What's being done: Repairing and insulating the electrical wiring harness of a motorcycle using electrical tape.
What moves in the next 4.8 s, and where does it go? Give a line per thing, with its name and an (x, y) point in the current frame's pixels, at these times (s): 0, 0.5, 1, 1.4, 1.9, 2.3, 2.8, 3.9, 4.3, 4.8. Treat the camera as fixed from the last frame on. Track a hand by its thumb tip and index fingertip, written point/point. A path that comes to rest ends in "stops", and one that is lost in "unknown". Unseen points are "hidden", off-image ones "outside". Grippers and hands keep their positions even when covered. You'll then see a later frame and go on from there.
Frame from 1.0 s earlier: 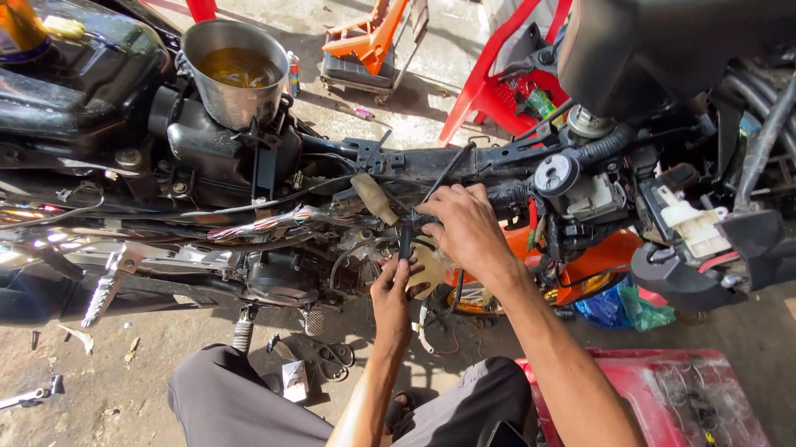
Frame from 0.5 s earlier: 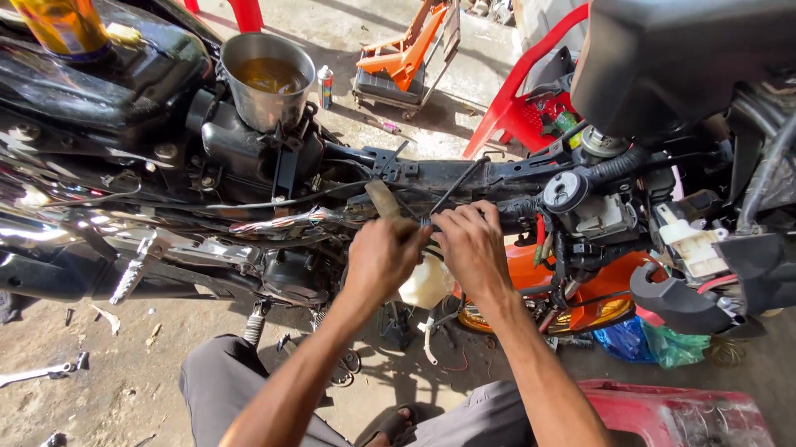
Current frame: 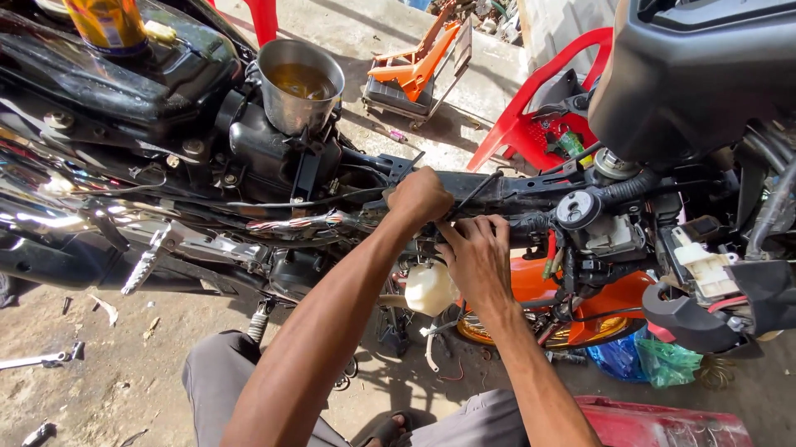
black electrical tape: (425, 244) (415, 250) (404, 257) (412, 250) (422, 252) (422, 249) (431, 239) (426, 230) (438, 232) hidden
left hand: (446, 203)/(435, 196) (464, 209)/(443, 209) (413, 252)/(412, 257) (430, 249)/(428, 254) (434, 252)/(436, 256) (430, 248)/(434, 258) (434, 248)/(431, 241) (420, 238)/(423, 230) (426, 238)/(430, 234) (426, 244)/(434, 230)
right hand: (440, 249)/(438, 227) (437, 247)/(439, 229) (439, 250)/(437, 228) (442, 252)/(439, 232) (442, 251)/(440, 230) (439, 243)/(436, 228) (432, 251)/(438, 225) (436, 217)/(434, 227) (443, 237)/(438, 229) (448, 247)/(450, 234)

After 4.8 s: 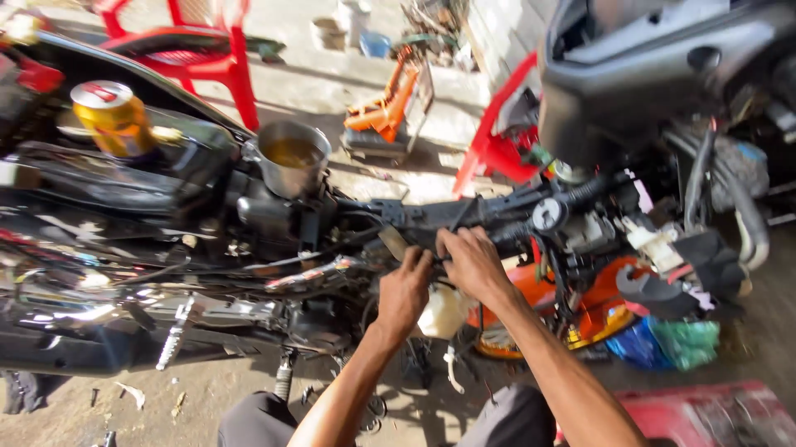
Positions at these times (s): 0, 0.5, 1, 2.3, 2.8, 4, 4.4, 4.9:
left hand: (426, 269)/(431, 255) (431, 271)/(433, 256) (415, 259)/(426, 246) (454, 261)/(443, 251) (446, 260)/(441, 240) (430, 259)/(441, 250) (432, 259)/(441, 244) (432, 265)/(439, 243)
right hand: (446, 267)/(446, 255) (445, 264)/(447, 258) (482, 291)/(485, 283) outside outside (437, 311)/(448, 285) (428, 272)/(434, 279) (440, 270)/(440, 268)

